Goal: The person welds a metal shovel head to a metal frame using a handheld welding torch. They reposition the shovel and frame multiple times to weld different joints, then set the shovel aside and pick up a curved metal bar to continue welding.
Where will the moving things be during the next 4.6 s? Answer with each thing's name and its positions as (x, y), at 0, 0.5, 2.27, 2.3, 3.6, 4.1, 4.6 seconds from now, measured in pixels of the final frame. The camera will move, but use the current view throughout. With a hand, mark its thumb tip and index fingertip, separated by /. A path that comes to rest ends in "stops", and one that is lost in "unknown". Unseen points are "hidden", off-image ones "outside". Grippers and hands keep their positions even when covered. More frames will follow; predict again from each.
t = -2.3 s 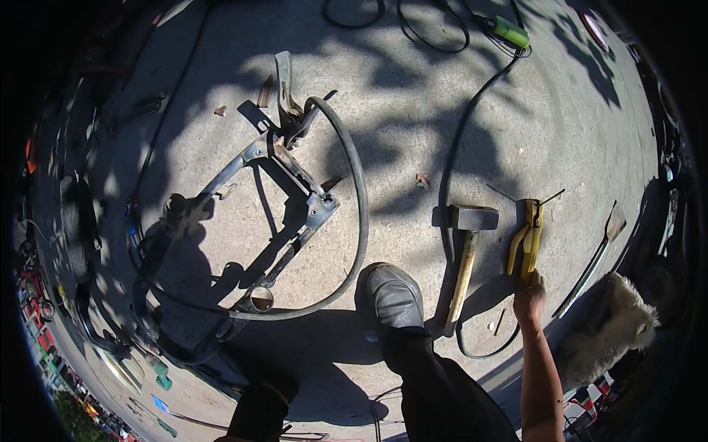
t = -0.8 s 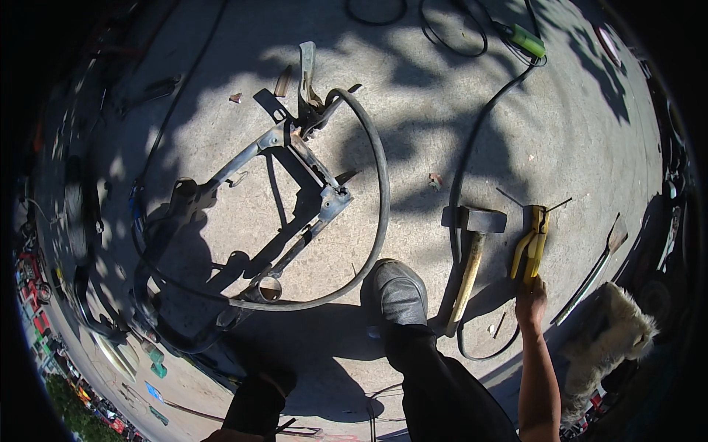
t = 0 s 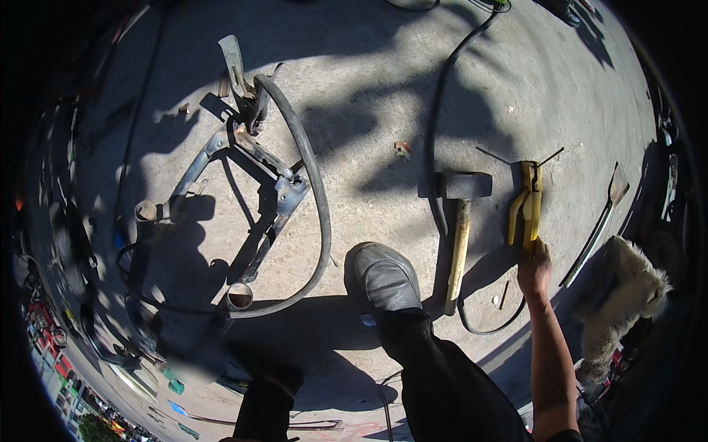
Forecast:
rusty metal frame with curved tube: (257, 193) (257, 193) (230, 234) (229, 235) (264, 215) stops
left hand: outside outside (224, 325)/(221, 326) (225, 325)/(222, 327) (229, 331)/(214, 330) (232, 335)/(216, 333) (235, 336)/(217, 332)

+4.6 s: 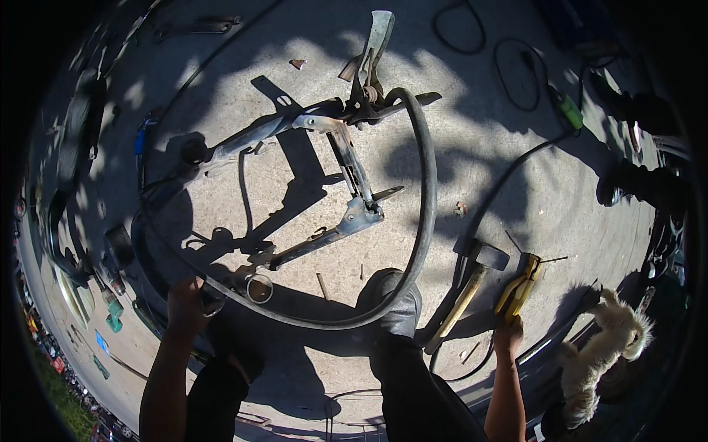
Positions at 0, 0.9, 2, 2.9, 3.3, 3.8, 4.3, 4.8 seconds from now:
rusty metal frame with curved tube: (308, 206) (298, 209) (272, 206) (319, 210) (321, 202) (322, 202) (320, 200) (315, 197)
left hand: (221, 304)/(205, 292) (213, 301)/(205, 286) (192, 275)/(201, 281) (217, 297)/(210, 285) (218, 303)/(209, 283) (219, 300)/(210, 281) (219, 299)/(209, 287) (219, 305)/(207, 287)

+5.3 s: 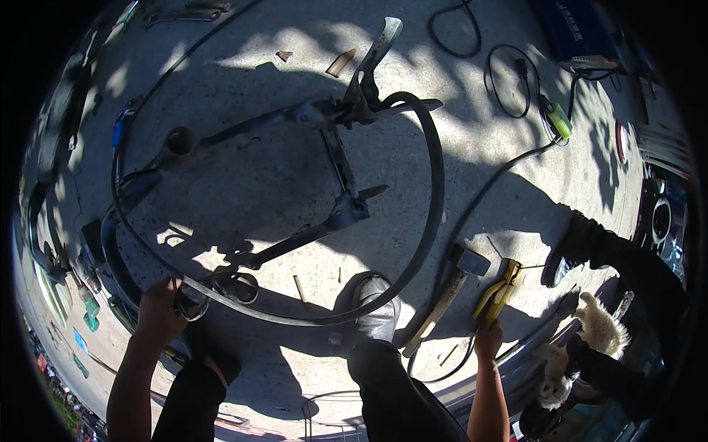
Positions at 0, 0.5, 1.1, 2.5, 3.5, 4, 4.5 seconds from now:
rusty metal frame with curved tube: (294, 197) (293, 197) (294, 196) (288, 200) (235, 192) (237, 193) (264, 209)
left hand: (195, 306)/(184, 289) (197, 305)/(182, 290) (202, 303)/(183, 292) (187, 307)/(181, 287) (175, 287)/(174, 285) (173, 284)/(175, 285) (183, 278)/(188, 282)

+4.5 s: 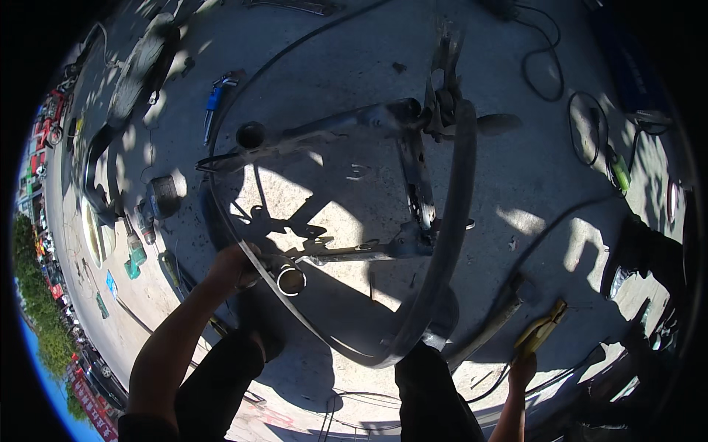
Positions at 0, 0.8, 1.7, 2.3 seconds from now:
rusty metal frame with curved tube: (348, 204) (338, 187) (336, 184) (340, 170)
left hand: (252, 251)/(256, 256) (251, 291)/(247, 273) (220, 130)/(250, 152) (235, 179)/(246, 149)

